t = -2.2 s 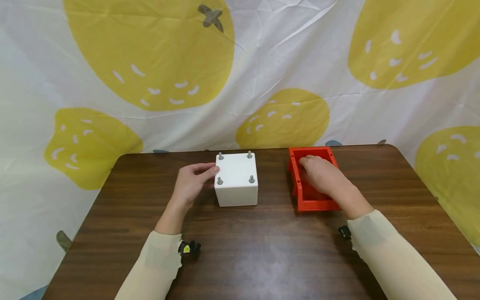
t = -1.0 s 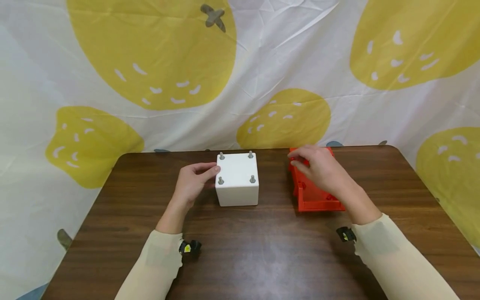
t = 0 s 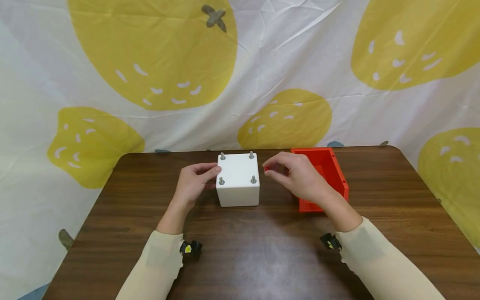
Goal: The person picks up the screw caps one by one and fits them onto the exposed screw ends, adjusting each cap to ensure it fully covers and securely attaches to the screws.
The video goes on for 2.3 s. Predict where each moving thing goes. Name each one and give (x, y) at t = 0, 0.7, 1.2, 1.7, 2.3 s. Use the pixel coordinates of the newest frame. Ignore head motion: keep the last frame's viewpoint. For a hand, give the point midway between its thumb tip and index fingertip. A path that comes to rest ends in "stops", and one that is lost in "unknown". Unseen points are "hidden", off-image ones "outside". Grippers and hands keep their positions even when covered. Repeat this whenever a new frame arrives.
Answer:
small red screw cap: (266, 169) (255, 174) (254, 174) stops
right hand: (266, 171) (256, 176) (254, 178) stops

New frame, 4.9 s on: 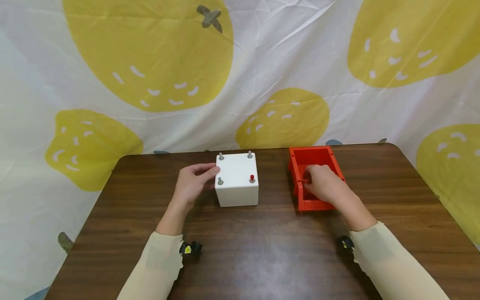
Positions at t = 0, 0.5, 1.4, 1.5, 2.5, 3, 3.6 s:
right hand: (303, 181) (302, 183) (302, 181) (302, 180) (301, 181) (302, 181) (301, 171)

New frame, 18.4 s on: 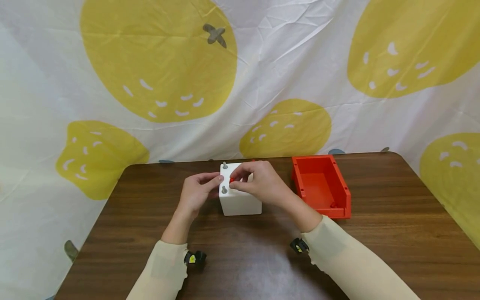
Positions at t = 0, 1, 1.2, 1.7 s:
small red screw cap: (232, 180) (225, 185) stops
right hand: (234, 181) (227, 186) stops

